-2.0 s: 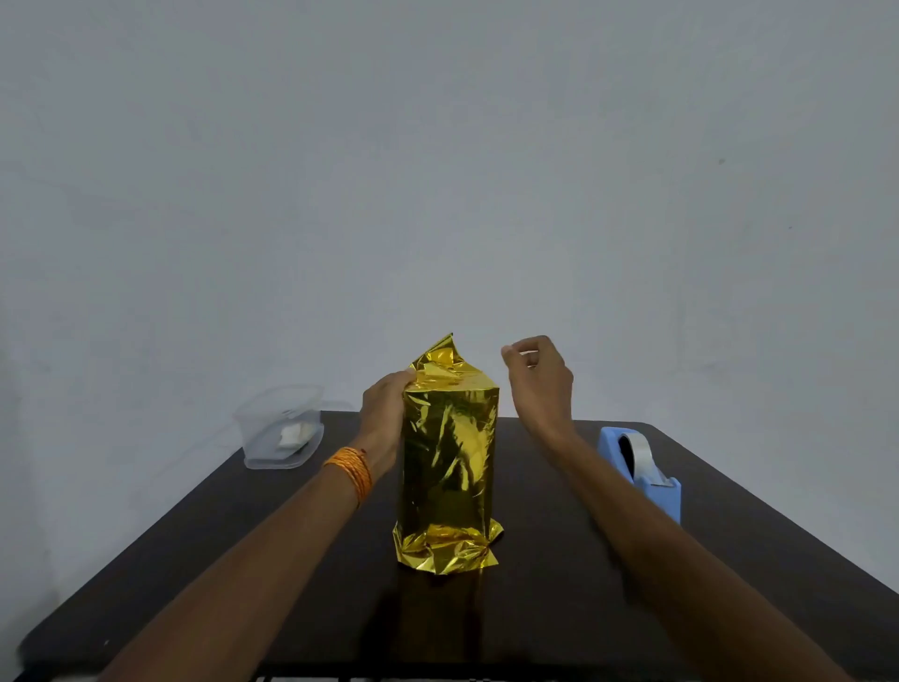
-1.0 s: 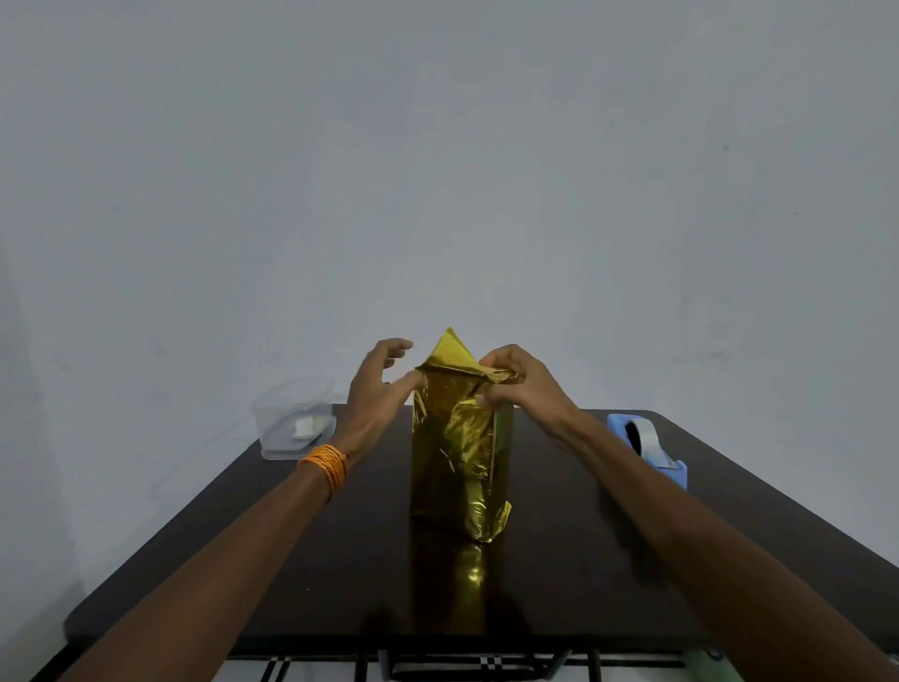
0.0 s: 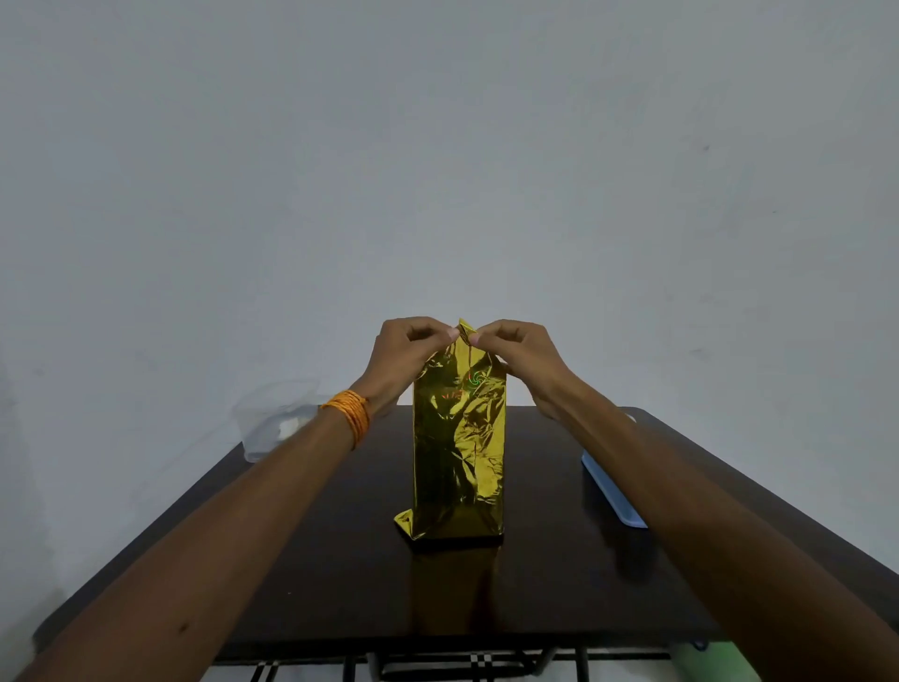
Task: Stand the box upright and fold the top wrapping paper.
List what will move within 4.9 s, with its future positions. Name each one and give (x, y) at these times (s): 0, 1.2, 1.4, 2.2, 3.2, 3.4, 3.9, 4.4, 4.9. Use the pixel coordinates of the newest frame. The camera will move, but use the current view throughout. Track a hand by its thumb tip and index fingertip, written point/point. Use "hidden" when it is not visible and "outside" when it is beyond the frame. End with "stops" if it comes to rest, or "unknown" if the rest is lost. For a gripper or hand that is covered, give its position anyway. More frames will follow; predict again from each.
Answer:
piece of clear tape: hidden hidden hidden hidden hidden hidden (643, 443) (648, 467) (669, 496)
left hand: (455, 331)/(458, 337) (436, 363)/(441, 365) (433, 362)/(436, 343) (455, 345)/(447, 332) (644, 476)/(623, 482) (654, 480)/(628, 481) (653, 480)/(627, 475) (657, 479)/(622, 483) (644, 497)/(625, 475)
right hand: (472, 336)/(472, 346) (462, 335)/(465, 342) (459, 340)/(465, 344) (495, 319)/(494, 337) (658, 446)/(665, 463) (644, 451)/(652, 460) (642, 436)/(649, 445) (652, 471)/(660, 485) (671, 500)/(685, 518)

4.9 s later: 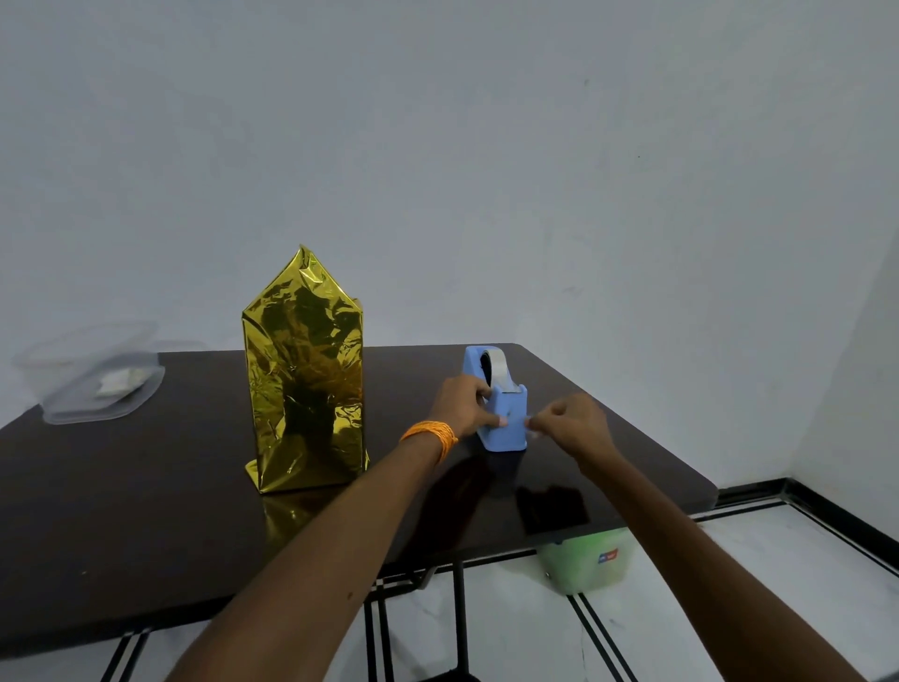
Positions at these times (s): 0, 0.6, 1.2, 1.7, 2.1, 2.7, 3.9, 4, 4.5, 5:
piece of clear tape: (525, 420) (440, 279) (313, 190) (313, 237) (326, 249) (338, 258) (309, 255) (306, 260) (298, 248) (299, 280)
left hand: (504, 424)/(490, 405) (406, 242)/(419, 232) (273, 262)/(297, 289) (261, 292)/(272, 288) (264, 295)/(284, 294) (355, 326)/(323, 305) (362, 349)/(324, 307) stops
right hand: (527, 424)/(537, 439) (437, 293)/(440, 279) (296, 241)/(316, 199) (297, 284)/(317, 245) (304, 304)/(329, 257) (315, 298)/(340, 259) (315, 249)/(311, 250) (311, 253)/(309, 253) (314, 254)/(313, 255) (304, 276)/(312, 279)

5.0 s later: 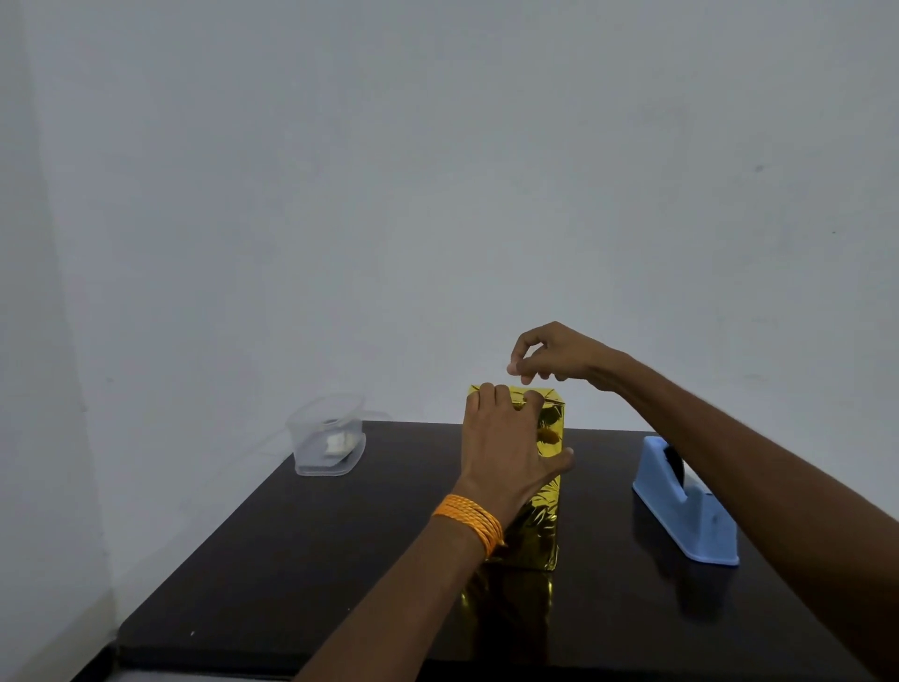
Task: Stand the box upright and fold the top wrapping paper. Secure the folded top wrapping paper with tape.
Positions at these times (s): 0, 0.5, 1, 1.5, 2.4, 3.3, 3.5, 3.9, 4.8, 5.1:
gold foil-wrapped box: (515, 477) (516, 476) (516, 477) (514, 477) (509, 478) (511, 475) (510, 474) (512, 464) (515, 503) (511, 453)
left hand: (572, 443)/(532, 396) (573, 443)/(533, 391) (570, 445)/(532, 393) (570, 444)/(528, 387) (495, 375)/(486, 378) (473, 405)/(484, 419) (480, 449)/(474, 444) (470, 419)/(481, 468) (459, 447)/(479, 506) (439, 393)/(461, 438)
right hand: (512, 368)/(518, 371) (510, 386)/(511, 387) (507, 386)/(527, 375) (520, 394)/(526, 403) (517, 391)/(521, 406) (552, 372)/(532, 400) (563, 419)/(543, 418) (547, 425)/(537, 452) (564, 541)/(551, 462) (553, 432)/(545, 414)

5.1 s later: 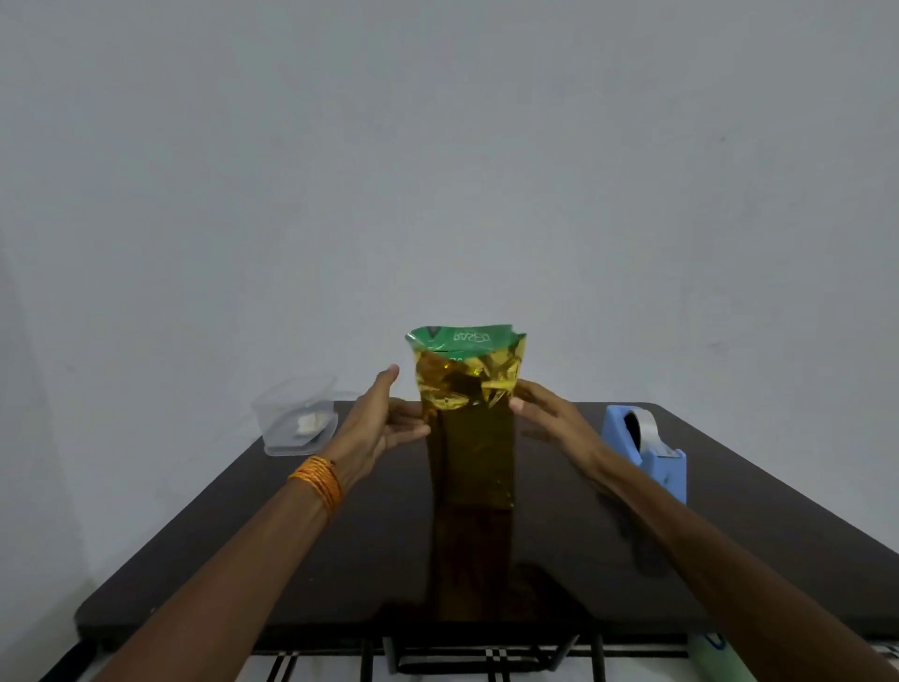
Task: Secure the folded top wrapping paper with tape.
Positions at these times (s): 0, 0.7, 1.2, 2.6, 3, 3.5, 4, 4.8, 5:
left hand: (399, 369)/(423, 412) (425, 359)/(454, 320) (438, 286)/(437, 302) (469, 321)/(487, 289) (431, 343)/(453, 310) (486, 275)/(487, 270) (631, 384)/(637, 383) (669, 484)/(639, 465) (669, 484)/(640, 465)
right hand: (510, 403)/(504, 386) (502, 415)/(508, 404) (499, 419)/(515, 408) (497, 419)/(504, 408) (501, 417)/(505, 411) (494, 417)/(493, 393) (663, 395)/(661, 399) (647, 435)/(658, 445) (654, 425)/(659, 435)

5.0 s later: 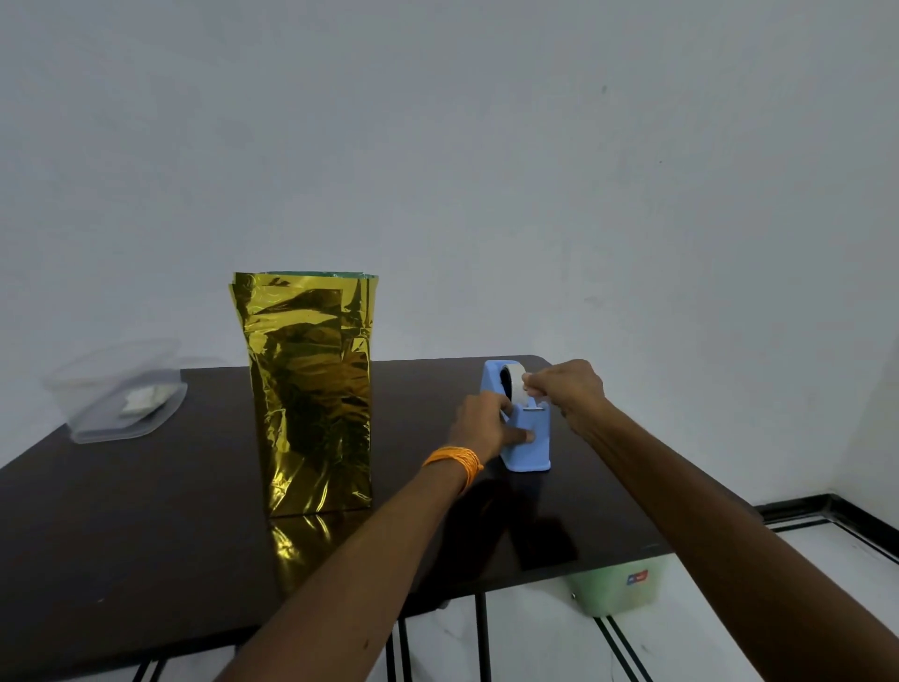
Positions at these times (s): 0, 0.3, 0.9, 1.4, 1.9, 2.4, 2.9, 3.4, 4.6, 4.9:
gold foil-wrapped box: (312, 397) (312, 397) (312, 397) (312, 397) (319, 410) (316, 416) stops
piece of clear tape: (525, 384) (533, 400) (542, 442) (495, 347) (394, 265) (333, 257) (331, 263) (355, 265) (345, 280) (322, 285)
left hand: (535, 435)/(510, 419) (535, 435)/(511, 422) (535, 436)/(511, 418) (463, 351)/(481, 338) (373, 276)/(347, 256) (316, 275)/(298, 297) (316, 315)/(332, 312) (320, 317)/(329, 313) (326, 326)/(328, 315) (326, 324)/(326, 317)
right hand: (524, 378)/(529, 387) (532, 398)/(540, 409) (548, 442)/(557, 457) (506, 356)/(497, 350) (389, 305)/(392, 266) (343, 291)/(336, 257) (343, 298)/(333, 262) (348, 321)/(356, 271) (353, 281)/(346, 279) (328, 302)/(310, 273)

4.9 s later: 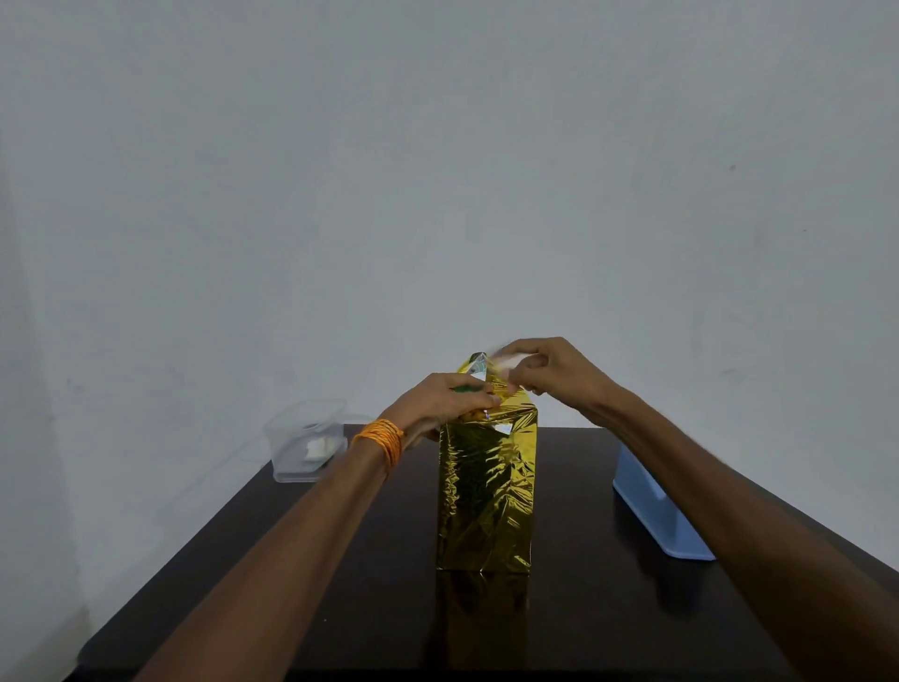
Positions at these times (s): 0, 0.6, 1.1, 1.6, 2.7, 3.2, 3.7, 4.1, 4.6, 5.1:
piece of clear tape: (499, 363) (478, 376) (482, 384) hidden hidden hidden hidden hidden hidden hidden
left hand: (499, 396)/(493, 389) (500, 394)/(495, 386) (501, 396)/(489, 385) (500, 394)/(491, 385) (472, 391)/(472, 350) (488, 324)/(470, 301) (619, 401)/(621, 388) (697, 514)/(668, 512) (694, 519)/(665, 498) (696, 516)/(668, 503)
right hand: (504, 378)/(489, 353) (483, 381)/(470, 344) (489, 392)/(468, 343) (493, 391)/(495, 369) (498, 385)/(502, 381) (564, 371)/(561, 379) (683, 426)/(691, 442) (688, 480)/(698, 492) (676, 471)/(683, 479) (694, 484)/(703, 497)

